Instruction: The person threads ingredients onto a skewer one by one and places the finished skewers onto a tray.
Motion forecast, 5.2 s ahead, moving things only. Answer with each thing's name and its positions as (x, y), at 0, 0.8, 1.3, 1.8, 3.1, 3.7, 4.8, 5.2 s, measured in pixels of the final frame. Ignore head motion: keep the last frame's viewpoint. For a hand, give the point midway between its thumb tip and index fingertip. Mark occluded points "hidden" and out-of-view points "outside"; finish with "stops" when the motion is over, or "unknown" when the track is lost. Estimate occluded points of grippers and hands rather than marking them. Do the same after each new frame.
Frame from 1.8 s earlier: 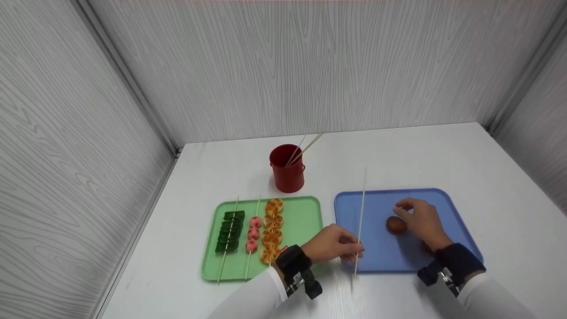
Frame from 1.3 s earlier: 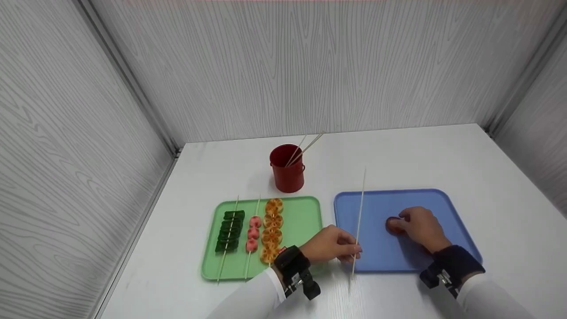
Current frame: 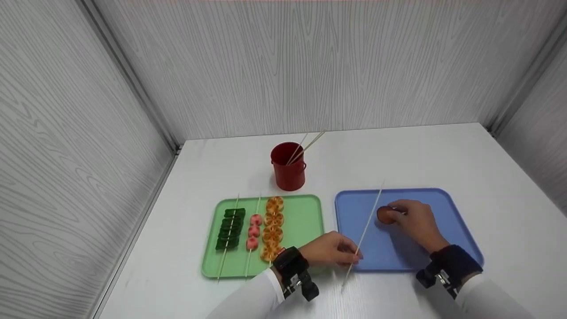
bamboo skewer: (364, 232) (366, 239) (366, 240) (366, 240) (363, 228) (363, 223) (368, 212) (371, 211)
brown mushroom cap: (386, 214) (397, 191) (398, 191) (396, 192) (394, 194) (385, 197) (361, 218) (354, 225)
left hand: (355, 255) (354, 258) (354, 259) (354, 259) (348, 246) (348, 237) (352, 228) (345, 226)
right hand: (383, 205) (396, 185) (399, 184) (395, 185) (394, 186) (387, 191) (362, 212) (357, 221)

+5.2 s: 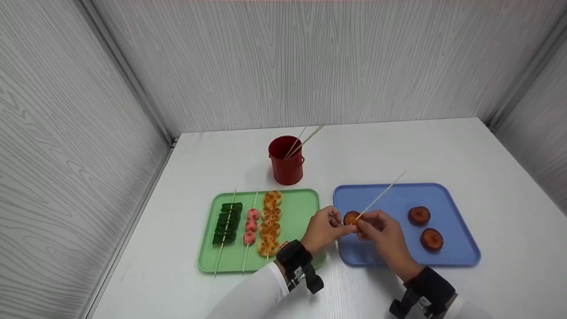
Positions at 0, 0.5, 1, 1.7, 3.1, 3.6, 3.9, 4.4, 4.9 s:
brown mushroom cap: (353, 220) (354, 217) (362, 213) (360, 214) (360, 217) (359, 217) (360, 218) (360, 218) (362, 223)
brown mushroom cap: (419, 215) (419, 215) (419, 215) hidden (405, 218) (393, 222) (388, 222) (391, 195) (409, 185)
left hand: (344, 221) (346, 224) (351, 233) (349, 234) (347, 235) (347, 236) (346, 236) stops
right hand: (356, 216) (357, 210) (363, 205) (393, 197) (397, 215) (388, 215) (385, 211) (392, 185) (409, 177)

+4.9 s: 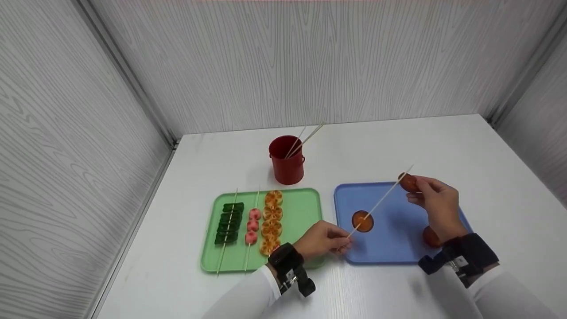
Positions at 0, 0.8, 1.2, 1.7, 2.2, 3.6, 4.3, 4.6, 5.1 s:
brown mushroom cap: (408, 183) (418, 175) (417, 174) (417, 174) (416, 175) (383, 193) (370, 202) (370, 204) (367, 207)
right hand: (409, 174) (420, 169) (419, 168) (419, 168) (418, 170) (387, 188) (374, 197) (372, 201) (370, 202)

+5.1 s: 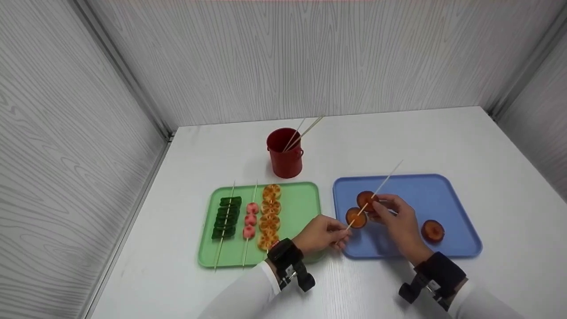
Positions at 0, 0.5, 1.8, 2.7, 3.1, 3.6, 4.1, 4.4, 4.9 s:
bamboo skewer: (367, 205) (367, 205) (366, 209) (364, 208) (365, 210) (367, 211) (376, 212) stops
brown mushroom cap: (367, 201) (367, 203) (368, 205) (365, 205) (367, 207) (368, 209) (373, 214) stops
brown mushroom cap: (432, 231) (432, 231) (433, 234) (419, 218) (411, 191) (416, 178) stops
right hand: (370, 196) (371, 198) (418, 223) (413, 206) (413, 184) (419, 172) (423, 172) (422, 171) (419, 171)

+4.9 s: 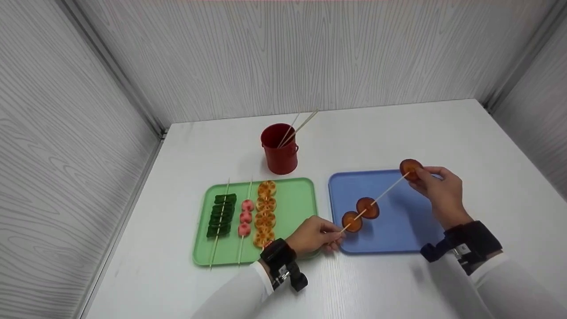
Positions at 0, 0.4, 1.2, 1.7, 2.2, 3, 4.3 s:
bamboo skewer: (370, 206) (370, 206) (366, 205) (365, 204) (363, 202) (336, 202) hidden
brown mushroom cap: (352, 222) (353, 221) (354, 216) (352, 215) (352, 218) (328, 217) hidden
brown mushroom cap: (368, 208) (368, 207) (369, 201) (367, 200) (364, 201) (338, 198) hidden
brown mushroom cap: (411, 169) (405, 174) (385, 183) (381, 185) (376, 183) (347, 181) hidden
left hand: (339, 233) (341, 233) (343, 229) (342, 229) (343, 231) (322, 232) unknown
right hand: (414, 165) (407, 169) (388, 178) (384, 180) (378, 178) (371, 201) unknown

